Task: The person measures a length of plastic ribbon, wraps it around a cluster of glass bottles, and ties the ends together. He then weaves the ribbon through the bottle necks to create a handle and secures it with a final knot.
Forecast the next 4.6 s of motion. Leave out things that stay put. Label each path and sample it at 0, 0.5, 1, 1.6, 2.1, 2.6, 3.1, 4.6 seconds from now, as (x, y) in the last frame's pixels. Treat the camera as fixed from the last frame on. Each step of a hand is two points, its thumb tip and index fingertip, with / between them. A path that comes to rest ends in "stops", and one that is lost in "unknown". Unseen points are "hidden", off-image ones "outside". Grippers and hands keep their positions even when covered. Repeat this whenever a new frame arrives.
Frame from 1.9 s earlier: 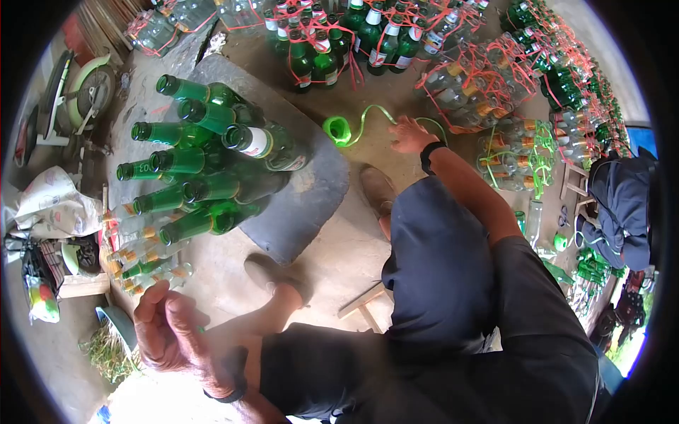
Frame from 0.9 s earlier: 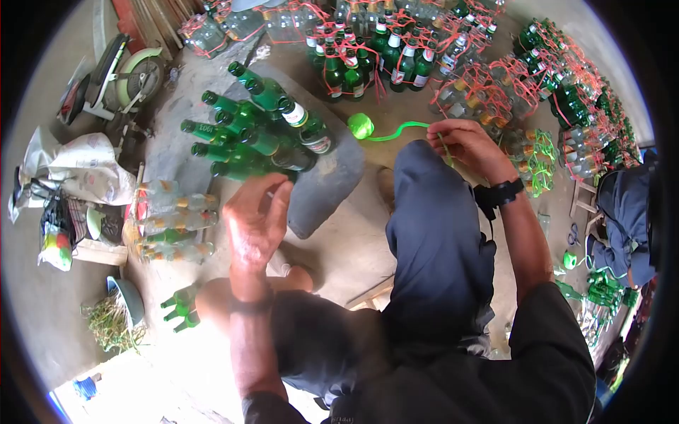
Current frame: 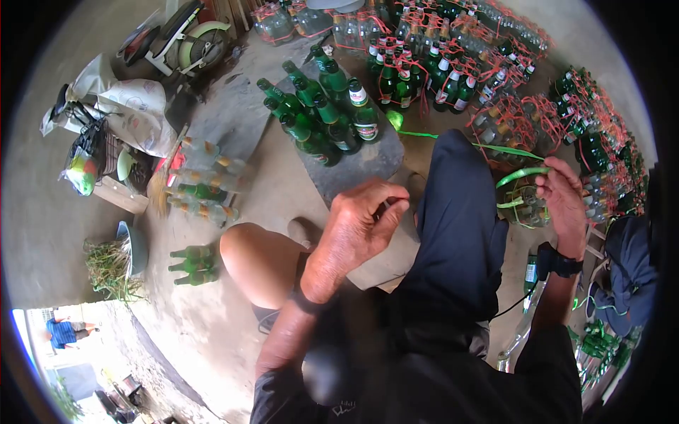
green plastic ribbon: (518, 155) (532, 162) (475, 230) (444, 204) (367, 115) (327, 75) (431, 121) (307, 27)
left hand: (400, 204)/(401, 194) (435, 240)/(433, 198) (448, 258)/(446, 253) (382, 259)/(377, 260) (267, 139)/(281, 153) (226, 103)/(238, 109) (327, 122)/(332, 137) (230, 86)/(239, 90)
right hand: (555, 174)/(547, 160) (576, 203)/(576, 177) (521, 211)/(516, 186) (503, 174)/(499, 164) (463, 122)/(465, 133) (429, 73)/(433, 88) (529, 150)/(535, 164) (382, 17)/(387, 21)

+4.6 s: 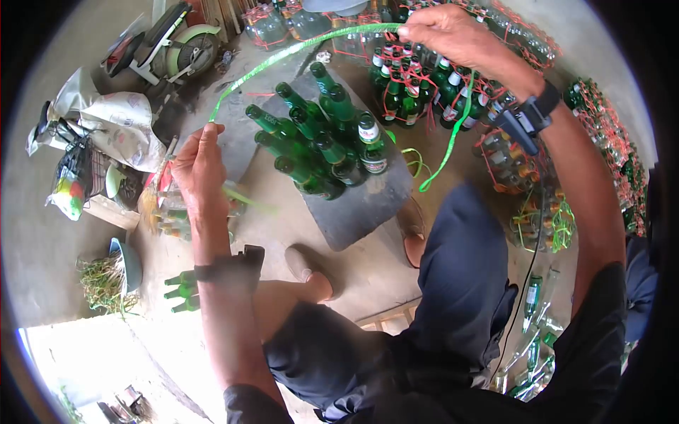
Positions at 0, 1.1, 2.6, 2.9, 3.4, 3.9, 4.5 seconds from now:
green plastic ribbon: (308, 42) (404, 144) (415, 161) (393, 138) (382, 139) (389, 146) (395, 155)
left hand: (211, 125)/(223, 128) (284, 165)/(287, 166) (293, 174)/(292, 172) (294, 174)/(293, 173) (297, 185)/(295, 188) (304, 197)/(310, 200) (320, 207)/(326, 208)
right hand: (406, 35)/(411, 40) (367, 108)/(370, 110) (391, 137)/(390, 139) (391, 145)/(393, 148) (395, 158)/(399, 167) (399, 165)/(409, 173) (400, 170)/(409, 177)

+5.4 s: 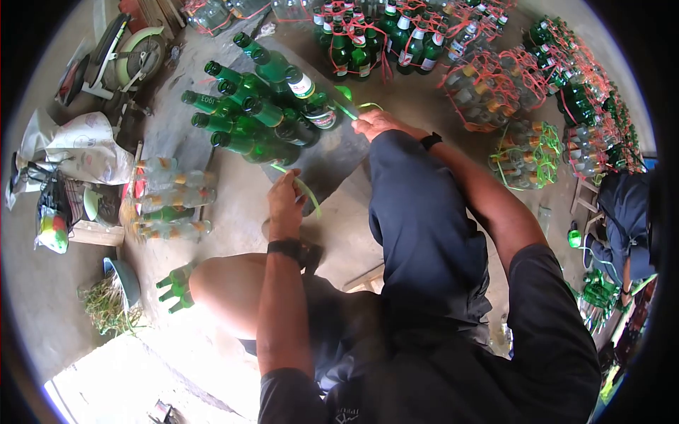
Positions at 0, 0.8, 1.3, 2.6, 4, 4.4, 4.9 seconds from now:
green plastic ribbon: (346, 110) (348, 116) (353, 113) (336, 134) (330, 137) stops
left hand: (289, 171)/(297, 171) (309, 155)/(317, 155) (319, 146)/(327, 146) (344, 127)/(353, 123) (351, 124)/(353, 122) (352, 126)/(348, 123) (348, 127)/(345, 122)
right hand: (353, 126)/(365, 133) (359, 131)/(371, 143) (377, 142)/(369, 132) (378, 154)/(366, 142) (366, 111)/(366, 121) stops

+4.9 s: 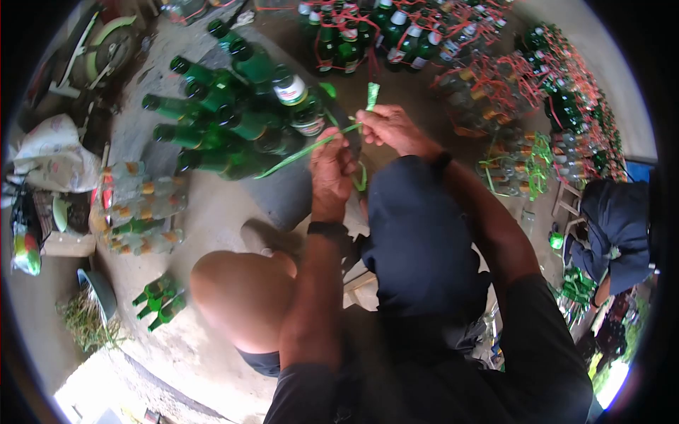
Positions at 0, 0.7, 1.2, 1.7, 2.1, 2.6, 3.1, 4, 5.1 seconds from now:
green plastic ribbon: (316, 145) (319, 142) (307, 149) (308, 148) (306, 150) (299, 151) (302, 151) (312, 137) (307, 139)
right hand: (361, 114)/(362, 127) (356, 104)/(353, 118) (329, 104)/(338, 120) (334, 117)/(336, 127) (335, 114)/(340, 122) (346, 129)/(342, 132) (353, 129)/(367, 129) (350, 109)/(349, 105) (338, 110)/(339, 112)

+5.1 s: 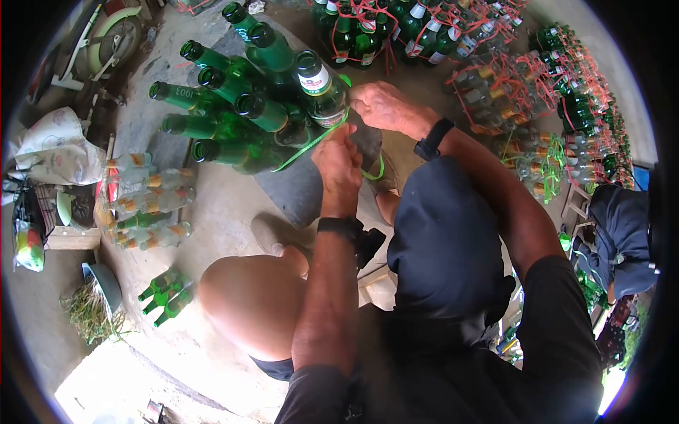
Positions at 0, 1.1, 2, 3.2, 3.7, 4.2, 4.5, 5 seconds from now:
left hand: (346, 124)/(349, 127) (345, 125)/(347, 130) (343, 128)/(348, 132) (340, 127)/(348, 133) (348, 134)/(352, 139) (351, 131)/(359, 131) (348, 134)/(353, 133) (350, 138)/(346, 135)
right hand: (359, 103)/(360, 105) (355, 103)/(361, 104) (355, 108)/(362, 108) (356, 108)/(362, 109) (352, 125)/(357, 131) (352, 123)/(358, 130) (356, 127)/(363, 136) (353, 130)/(358, 136)

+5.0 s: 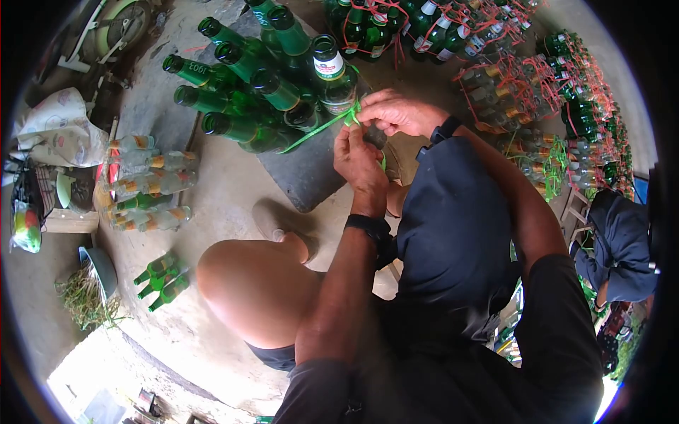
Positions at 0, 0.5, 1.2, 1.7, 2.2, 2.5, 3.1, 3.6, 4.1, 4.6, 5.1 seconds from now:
green plastic ribbon: (344, 116) (345, 115) (350, 112) (347, 114) (354, 108) (355, 108) (355, 108) (355, 106) (355, 107) stops
left hand: (358, 123)/(354, 121) (354, 124)/(354, 121) (365, 126)/(365, 121) (358, 118)/(357, 111) (363, 114)/(363, 114) (357, 112)/(363, 114) (357, 111)/(362, 113) (359, 108)/(360, 112) (359, 113)/(357, 112) (358, 112)/(358, 116) (346, 120)/(351, 127)
right hand: (362, 116)/(367, 122) (360, 117)/(363, 121) (361, 118)/(361, 119) (364, 112)/(366, 118) (367, 112)/(368, 120) (368, 114)/(369, 120) (369, 108)/(368, 113) (369, 107)/(364, 111) (366, 107)/(365, 114) (364, 105)/(368, 113) (360, 96)/(360, 103)

